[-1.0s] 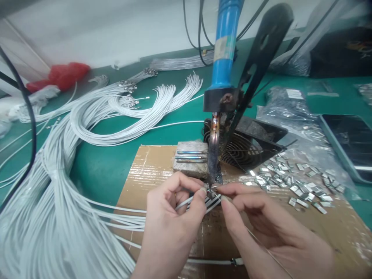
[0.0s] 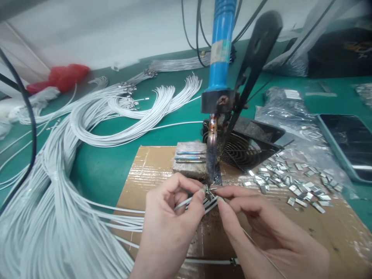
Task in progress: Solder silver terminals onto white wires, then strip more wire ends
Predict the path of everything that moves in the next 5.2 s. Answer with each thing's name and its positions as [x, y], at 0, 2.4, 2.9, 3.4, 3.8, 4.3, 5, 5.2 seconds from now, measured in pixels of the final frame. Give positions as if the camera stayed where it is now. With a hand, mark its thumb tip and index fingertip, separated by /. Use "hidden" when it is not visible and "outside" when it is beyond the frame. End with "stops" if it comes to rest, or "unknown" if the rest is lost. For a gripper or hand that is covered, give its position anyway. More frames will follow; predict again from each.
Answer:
thin solder wire: [255, 244] [275, 272] [312, 227] [330, 239] outside [371, 272] outside outside
white wire with silver terminal: [185, 203] outside [207, 275] [214, 275] [214, 275] [214, 275] [214, 275] hidden
white wire: hidden [192, 215] [192, 215] [190, 216] outside [198, 266] [192, 276] outside
small silver terminal: hidden hidden hidden hidden hidden [297, 193] [226, 243] [219, 249]
right hand: [220, 204]/[224, 217] [220, 220]/[230, 259] [317, 234]/[285, 213] [346, 221]/[303, 224] [300, 207]/[298, 206] [306, 207]/[299, 210] [230, 253]/[224, 251] [215, 257]/[208, 251]

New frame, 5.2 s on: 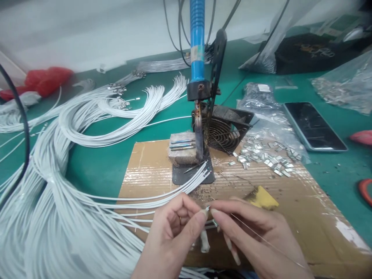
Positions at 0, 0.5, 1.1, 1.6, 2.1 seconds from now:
thin solder wire: [256, 233] [257, 233] [256, 232] [261, 234] [245, 236]
white wire: [189, 220] [192, 227] [189, 235] [188, 232] [184, 222]
small silver terminal: [210, 208] [216, 221] [219, 231] [216, 224] [206, 208]
left hand: [214, 207]/[201, 228] [220, 212]/[206, 228] [226, 223]/[205, 237] [214, 217]/[202, 232] [211, 202]/[201, 213]
right hand: [207, 212]/[202, 212] [211, 216]/[207, 219] [211, 230]/[216, 243] [212, 233]/[217, 238] [212, 213]/[206, 216]

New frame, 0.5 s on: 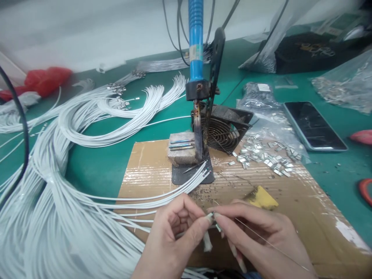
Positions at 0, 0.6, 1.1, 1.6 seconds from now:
thin solder wire: [256, 233] [255, 232] [260, 235] [244, 237]
white wire: [191, 227] [188, 235] [187, 232] [183, 222]
small silver terminal: [215, 221] [219, 231] [215, 224] [205, 208]
left hand: [219, 212]/[205, 229] [225, 224]/[204, 237] [213, 217]/[201, 232] [210, 202]/[200, 213]
right hand: [210, 216]/[206, 219] [210, 230]/[215, 243] [211, 233]/[216, 238] [212, 213]/[205, 216]

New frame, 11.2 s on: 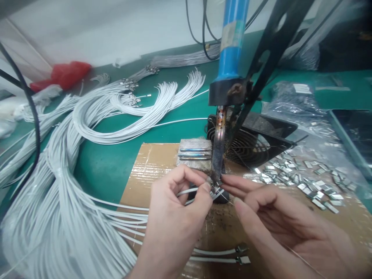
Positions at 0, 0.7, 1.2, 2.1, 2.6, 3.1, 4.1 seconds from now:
thin solder wire: hidden [287, 247] [287, 246] [278, 241] [276, 239] [278, 238] [272, 236]
left hand: [212, 184]/[208, 190] [213, 184]/[209, 192] [212, 185]/[208, 192] [214, 187]/[210, 194] [213, 188]/[211, 194] [212, 191]/[211, 198] [215, 188]/[214, 197]

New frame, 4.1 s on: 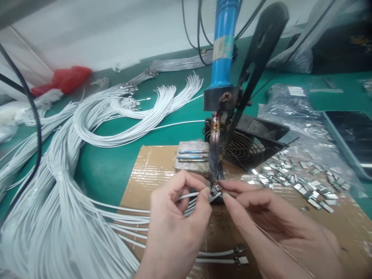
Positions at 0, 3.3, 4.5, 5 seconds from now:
thin solder wire: [266, 234] outside hidden outside
white wire: [188, 195] outside stops
small silver terminal: [216, 191] outside stops
white wire: hidden [196, 253] [195, 265] [196, 266]
small silver terminal: hidden [286, 231] hidden [231, 258]
left hand: [213, 189]/[211, 197] [223, 241]/[223, 239] [231, 261]/[212, 278] [229, 248]/[216, 262]
right hand: [227, 197]/[233, 214] [288, 235]/[290, 230] unknown

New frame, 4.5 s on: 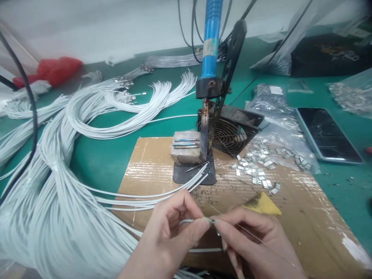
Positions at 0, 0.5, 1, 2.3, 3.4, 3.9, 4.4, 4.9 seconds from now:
thin solder wire: hidden [257, 235] [243, 234] [259, 216] hidden hidden [241, 189] [240, 189]
white wire: [187, 222] [188, 224] [186, 213] [191, 207] [184, 183] [183, 177] [182, 174] [182, 173]
small silver terminal: hidden [215, 217] [208, 204] [214, 200] [205, 173] [206, 167] stops
left hand: [215, 215]/[200, 230] [214, 209]/[204, 220] [213, 198]/[204, 207] [216, 199]/[211, 209] [200, 174]/[199, 179] [200, 169]/[198, 172] [200, 165]/[198, 170] [200, 163]/[197, 169]

